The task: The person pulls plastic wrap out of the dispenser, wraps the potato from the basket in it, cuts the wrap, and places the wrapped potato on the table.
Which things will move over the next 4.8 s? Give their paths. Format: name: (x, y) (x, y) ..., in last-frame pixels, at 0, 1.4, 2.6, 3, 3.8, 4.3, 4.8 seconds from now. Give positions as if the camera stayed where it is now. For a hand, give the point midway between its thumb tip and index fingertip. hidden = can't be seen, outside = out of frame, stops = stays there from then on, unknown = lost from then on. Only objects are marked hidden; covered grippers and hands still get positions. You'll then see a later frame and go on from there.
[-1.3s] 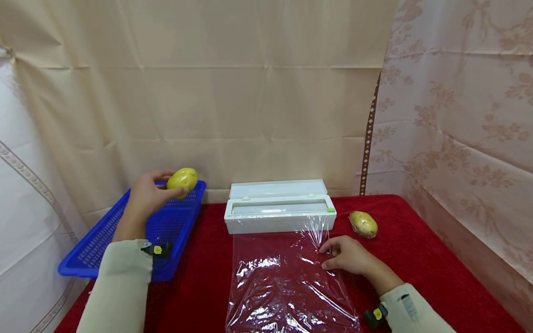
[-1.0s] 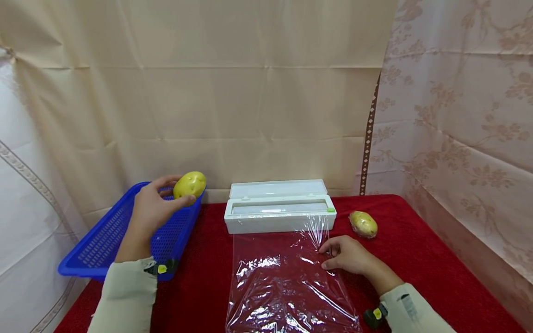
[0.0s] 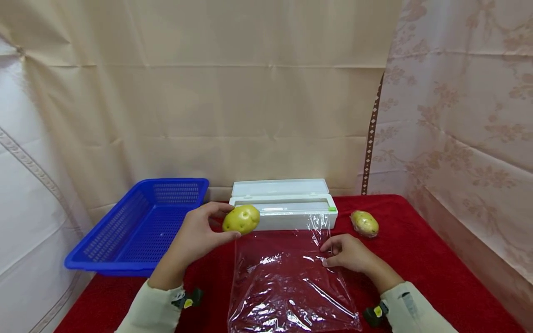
yellow potato: (242, 220) (288, 276) stops
clear plastic wrap sheet: (289, 279) (291, 279) (290, 276) (290, 276) (287, 275) (286, 270) (286, 261)
left hand: (238, 221) (287, 276) (276, 278) (254, 306) (244, 329) (239, 317) (236, 299)
right hand: (322, 258) (322, 258) (325, 254) (329, 261) (337, 325) (338, 320) (336, 294)

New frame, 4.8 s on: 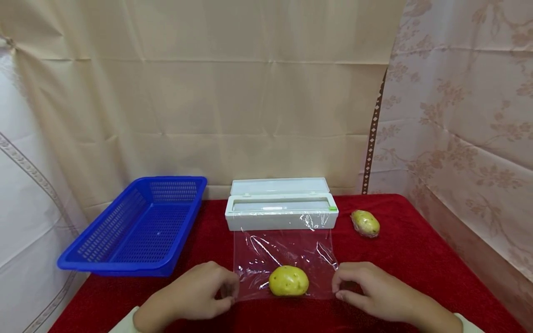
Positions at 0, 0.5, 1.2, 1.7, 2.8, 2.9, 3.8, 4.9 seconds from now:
yellow potato: (289, 281) (288, 278) (287, 273) (287, 267) (286, 266) (286, 266) (285, 277) (286, 279)
left hand: (234, 301) (239, 276) (241, 260) (245, 262) (248, 267) (248, 266) (245, 266) (275, 288)
right hand: (337, 297) (333, 277) (327, 264) (324, 263) (321, 267) (322, 267) (322, 267) (300, 288)

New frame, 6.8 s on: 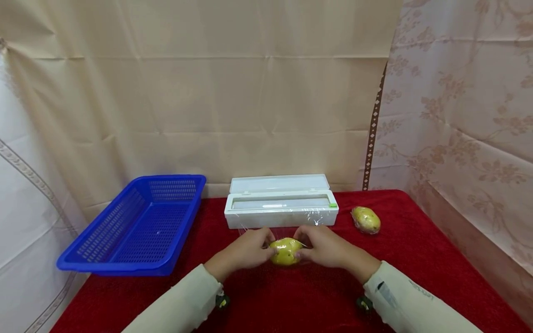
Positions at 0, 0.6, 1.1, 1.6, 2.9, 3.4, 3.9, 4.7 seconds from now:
clear plastic wrap sheet: (285, 241) (283, 241) (284, 242) (284, 242) (310, 244) stops
left hand: (277, 247) (275, 242) (273, 238) (272, 240) (326, 202) (333, 205) (331, 207) (328, 205)
right hand: (294, 248) (293, 242) (294, 240) (295, 237) (332, 205) stops

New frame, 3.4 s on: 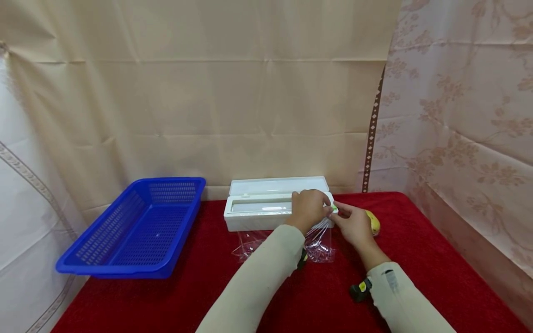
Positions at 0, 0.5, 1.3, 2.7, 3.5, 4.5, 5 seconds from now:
green slide cutter: (332, 208) (329, 208) (324, 209) (303, 210) (284, 210) (269, 209) (250, 211)
left hand: (332, 207) (331, 209) (327, 207) (304, 207) (285, 210) (271, 210) (251, 211)

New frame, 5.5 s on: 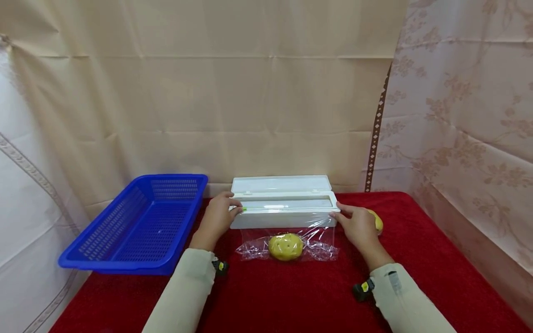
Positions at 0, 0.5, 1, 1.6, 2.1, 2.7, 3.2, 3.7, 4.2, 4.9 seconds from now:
green slide cutter: (243, 209) (237, 210) (235, 210) (230, 211) stops
left hand: (243, 209) (237, 209) (235, 209) (230, 209) (241, 212) (240, 217) (238, 230) (235, 239) (235, 243) (273, 260)
right hand: (336, 207) (336, 207) (336, 207) (335, 207) (334, 207) (332, 214) (334, 237) (335, 256) (331, 256) (301, 232)

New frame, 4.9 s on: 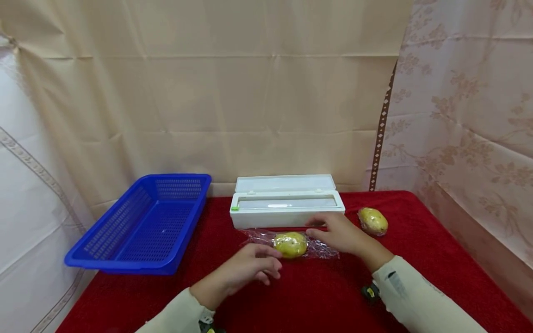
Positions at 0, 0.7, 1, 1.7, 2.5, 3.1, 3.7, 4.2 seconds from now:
yellow potato: (291, 244) (291, 247) (294, 251) (292, 265) stops
clear plastic wrap sheet: (291, 244) (291, 247) (296, 254) (294, 272) (293, 277) (292, 276) (292, 275) (295, 268)
left hand: (279, 259) (289, 263) (288, 264) (281, 266) (277, 274) (284, 284) (283, 290) (292, 292)
right hand: (307, 231) (294, 239) (301, 245) (303, 263) (308, 270) (302, 296) (304, 296) (306, 281)

